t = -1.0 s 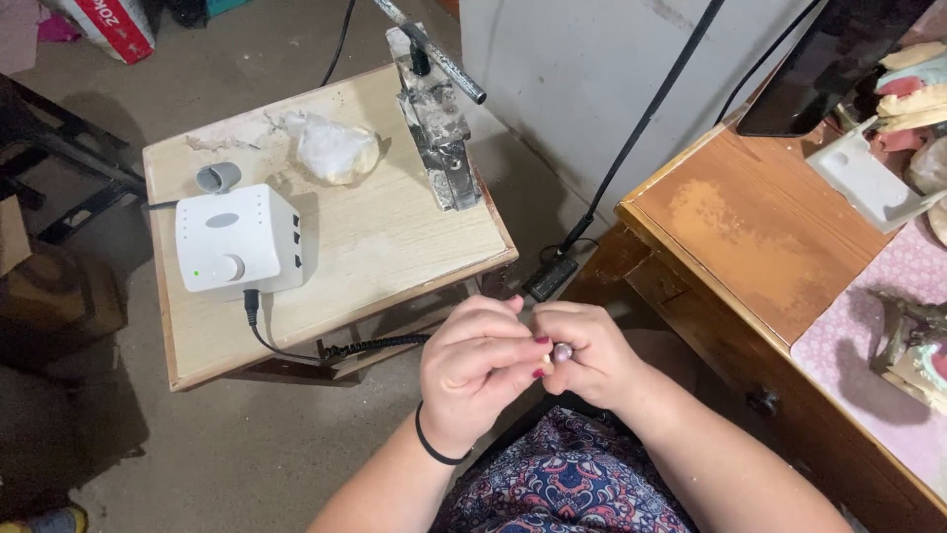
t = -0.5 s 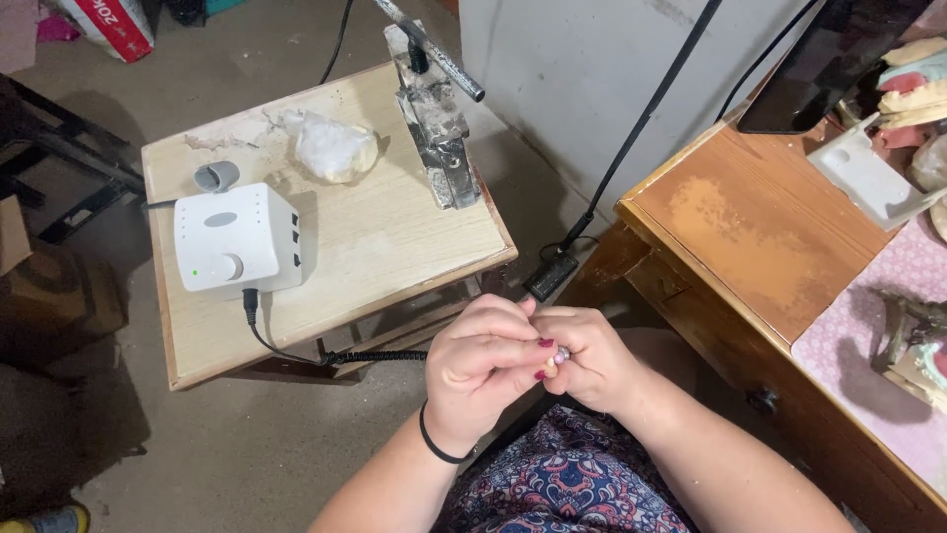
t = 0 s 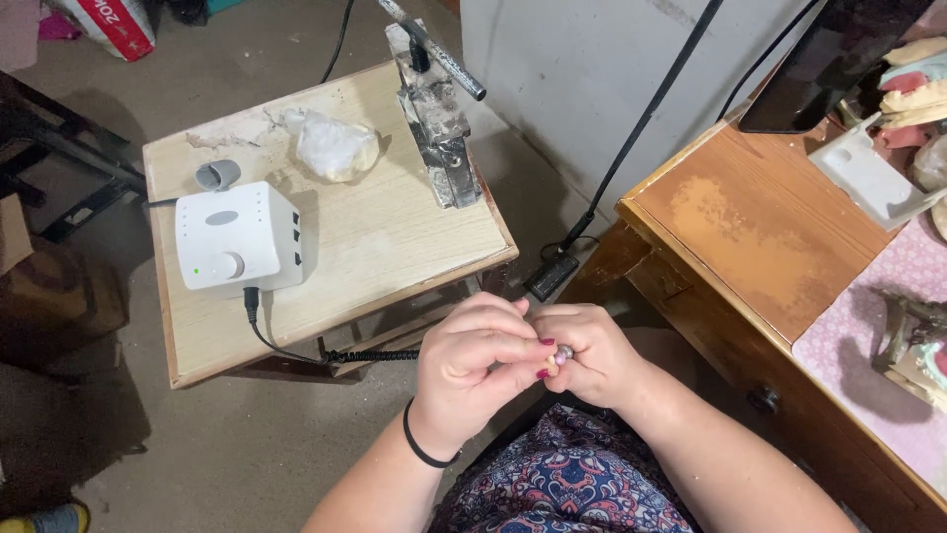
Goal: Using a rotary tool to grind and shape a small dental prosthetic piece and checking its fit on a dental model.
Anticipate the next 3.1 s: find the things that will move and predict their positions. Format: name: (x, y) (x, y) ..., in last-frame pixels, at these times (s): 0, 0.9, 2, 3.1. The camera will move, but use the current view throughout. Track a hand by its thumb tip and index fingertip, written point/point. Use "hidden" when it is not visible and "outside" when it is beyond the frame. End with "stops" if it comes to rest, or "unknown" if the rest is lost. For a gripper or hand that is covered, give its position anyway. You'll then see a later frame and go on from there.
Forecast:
rotary tool handpiece: (564, 354) (558, 348) (469, 284) (411, 242)
left hand: (561, 359)/(556, 351) (541, 359)/(534, 353) (299, 277)/(305, 283) outside
right hand: (547, 387)/(556, 367) (541, 376)/(549, 350) (452, 276)/(460, 268) (462, 212)/(467, 231)

